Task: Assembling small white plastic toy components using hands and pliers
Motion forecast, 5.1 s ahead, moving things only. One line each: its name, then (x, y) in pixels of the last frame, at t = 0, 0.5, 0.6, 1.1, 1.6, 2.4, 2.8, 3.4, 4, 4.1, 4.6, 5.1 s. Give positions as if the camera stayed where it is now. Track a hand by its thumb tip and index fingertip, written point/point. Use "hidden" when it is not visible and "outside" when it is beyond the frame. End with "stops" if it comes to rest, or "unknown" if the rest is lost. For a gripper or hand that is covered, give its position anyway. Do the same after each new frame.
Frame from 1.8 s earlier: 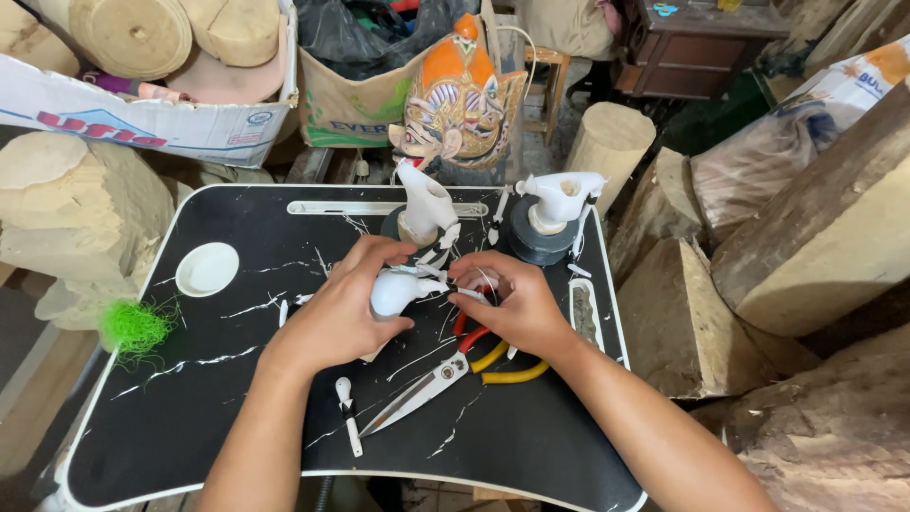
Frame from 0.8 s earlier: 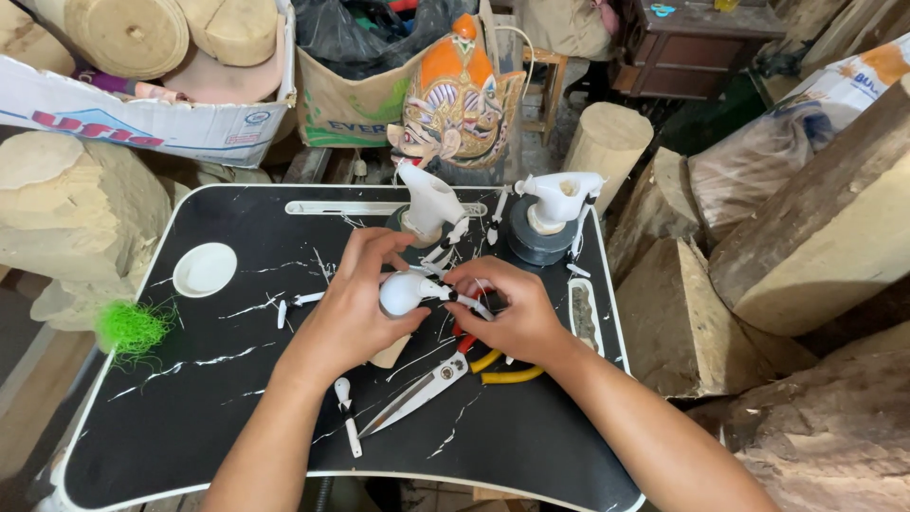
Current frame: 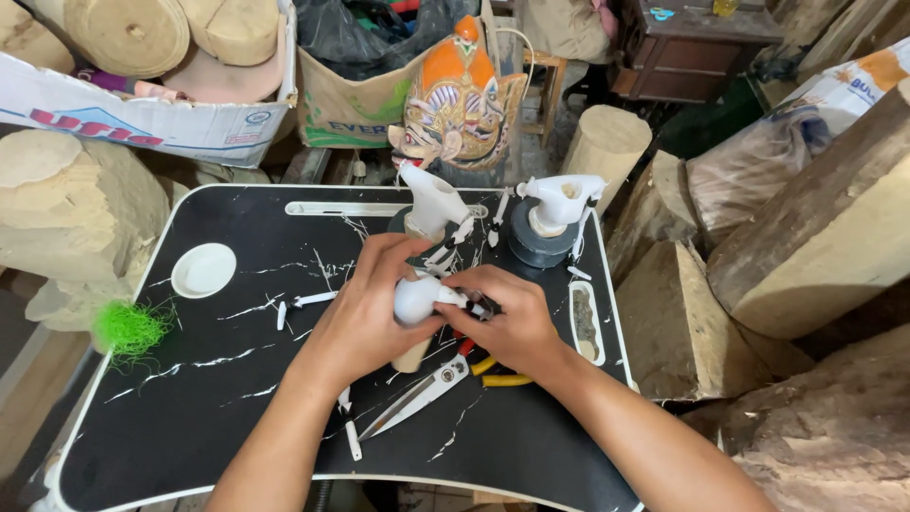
left hand: (436, 327)/(427, 248) (435, 322)/(436, 252) (438, 333)/(438, 255) (453, 335)/(433, 252) (451, 333)/(438, 254) (457, 304)/(447, 254) (461, 296)/(456, 268) (451, 297)/(450, 268) (447, 298)/(446, 269) (447, 297)/(449, 268) (450, 298)/(451, 274) (452, 300)/(453, 279)
right hand: (439, 300)/(442, 280) (449, 307)/(451, 288) (449, 308)/(451, 288) (459, 310)/(467, 275) (471, 285)/(470, 279) (480, 282)/(476, 275) (469, 290)/(470, 282) (506, 275)/(478, 269) (501, 252)/(506, 249) (513, 249)/(511, 246) (514, 271)/(503, 275) (502, 272)/(491, 266)

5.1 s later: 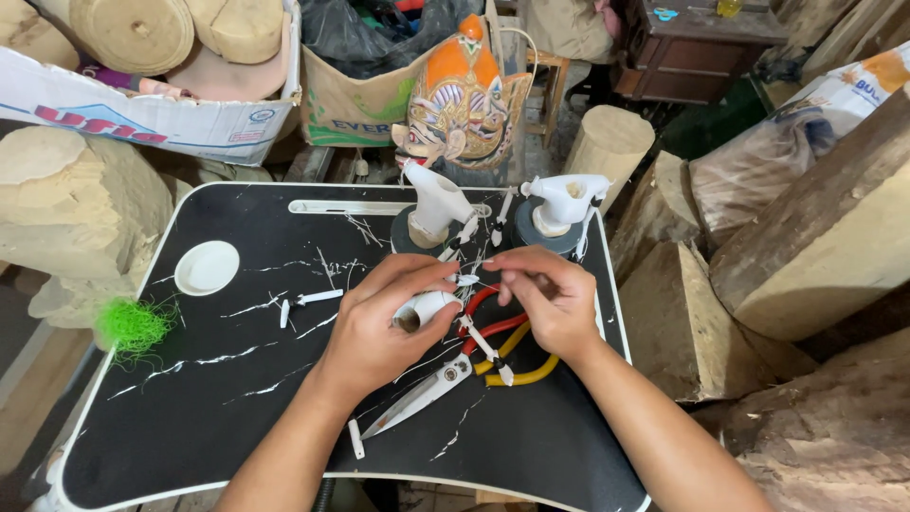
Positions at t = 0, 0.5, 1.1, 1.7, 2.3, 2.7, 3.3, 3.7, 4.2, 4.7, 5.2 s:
right hand: (507, 271)/(496, 264) (504, 257)/(496, 250) (509, 283)/(520, 277) (492, 292)/(482, 276) (499, 274)/(490, 261) (495, 278)/(484, 265) (492, 279)/(485, 264) (490, 269)/(485, 261) (480, 297)/(487, 296) (476, 303)/(484, 304) (476, 302)/(486, 308)

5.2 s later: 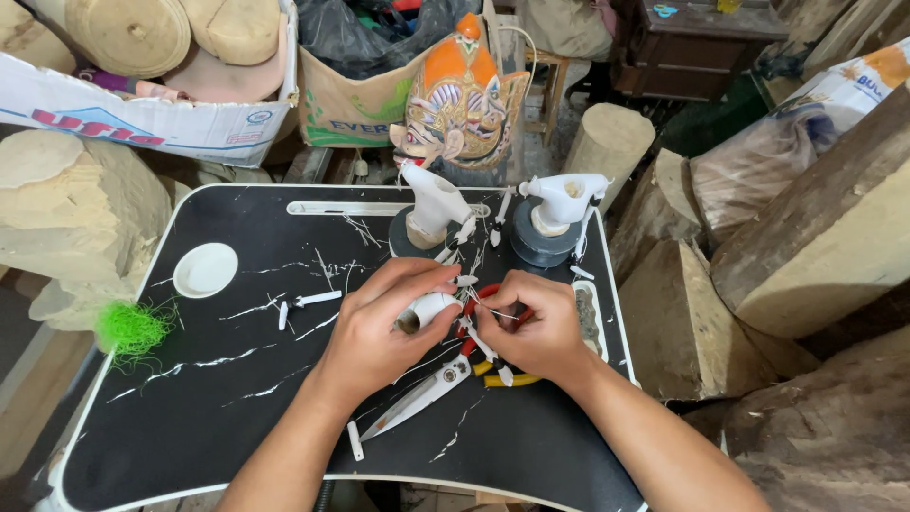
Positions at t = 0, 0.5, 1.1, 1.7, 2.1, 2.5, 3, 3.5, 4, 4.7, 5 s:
right hand: (473, 304)/(484, 310) (473, 305)/(481, 311) (470, 305)/(480, 312) (469, 303)/(480, 311) (469, 301)/(477, 307) (465, 301)/(468, 298) (462, 301)/(463, 278) (466, 298)/(459, 275) (470, 289)/(465, 277) (552, 243)/(539, 237) (506, 278)/(491, 270)

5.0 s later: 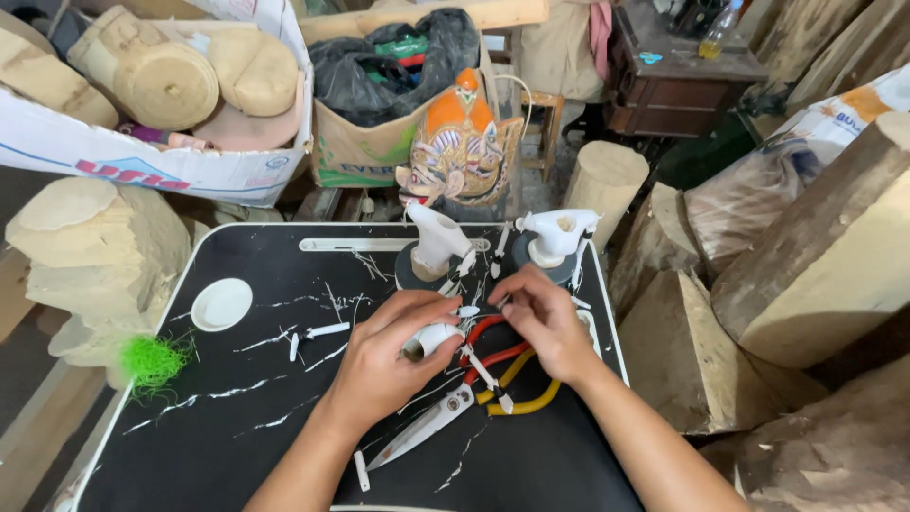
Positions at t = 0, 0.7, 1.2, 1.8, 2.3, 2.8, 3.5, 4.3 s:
left hand: (458, 336)/(460, 304) (461, 331)/(464, 311) (462, 330)/(466, 309) (460, 333)/(462, 298) (460, 336)/(462, 300) (460, 326)/(463, 309) (454, 329)/(453, 305) (407, 306)/(405, 267)
right hand: (506, 306)/(492, 299) (483, 310)/(483, 313) (474, 305)/(468, 299) (481, 316)/(472, 292) (472, 320)/(462, 309) (466, 335)/(459, 309) (468, 323)/(465, 310) (470, 319)/(469, 310)

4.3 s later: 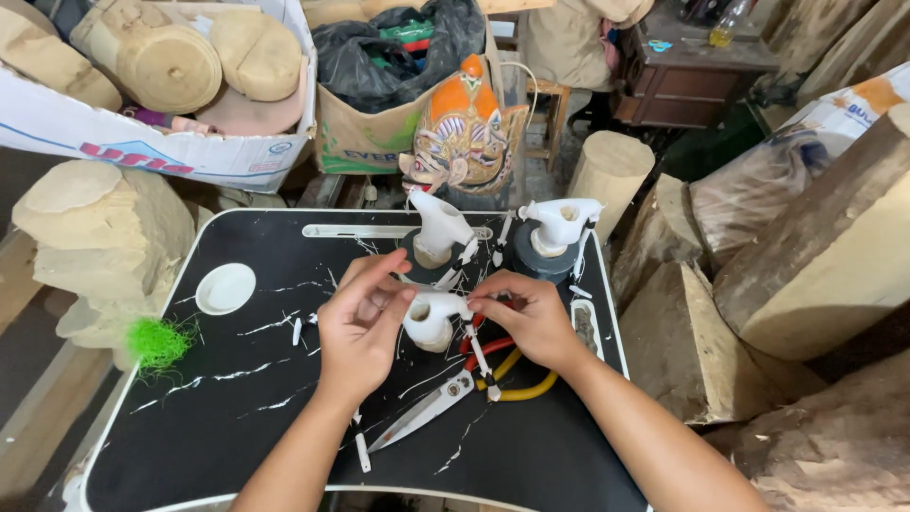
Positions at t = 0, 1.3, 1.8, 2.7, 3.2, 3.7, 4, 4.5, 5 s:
white puppet torso with jointed arm and thread: (431, 316) (438, 315) (441, 312) (441, 311) (441, 310) (445, 306) stops
left hand: (406, 291)/(405, 252) (389, 282)/(383, 249) (371, 282)/(365, 256) (339, 277)/(334, 259) (366, 309)/(372, 274) (439, 323)/(421, 315) (444, 318)/(426, 312) (451, 322)/(444, 304) (433, 318)/(444, 302)
right hand: (469, 305)/(468, 296) (448, 328)/(451, 289) (450, 320)/(452, 284) stops

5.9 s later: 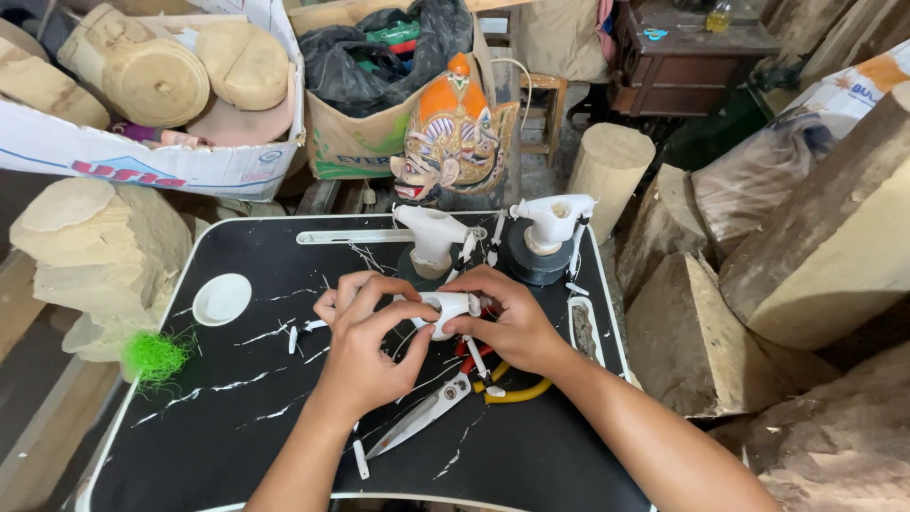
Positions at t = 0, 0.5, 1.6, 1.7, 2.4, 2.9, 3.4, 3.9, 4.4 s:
white puppet torso on dark round stand: (432, 242) (432, 242) (432, 242) (432, 242) (432, 242) (430, 241) (411, 237) (401, 235) (404, 252)
left hand: (433, 326)/(433, 321) (436, 323)/(444, 316) (295, 307)/(288, 276) (275, 305)/(257, 277) (390, 294)/(386, 249) (431, 304)/(414, 245) (432, 290)/(389, 237) (432, 282)/(382, 239) (431, 289)/(390, 243)
right hand: (445, 325)/(444, 287) (444, 326)/(444, 288) (445, 321)/(445, 284) (444, 321)/(444, 285) (454, 320)/(448, 287) (457, 326)/(445, 294) (454, 330)/(442, 298) (460, 328)/(449, 297) (487, 311)/(466, 282)

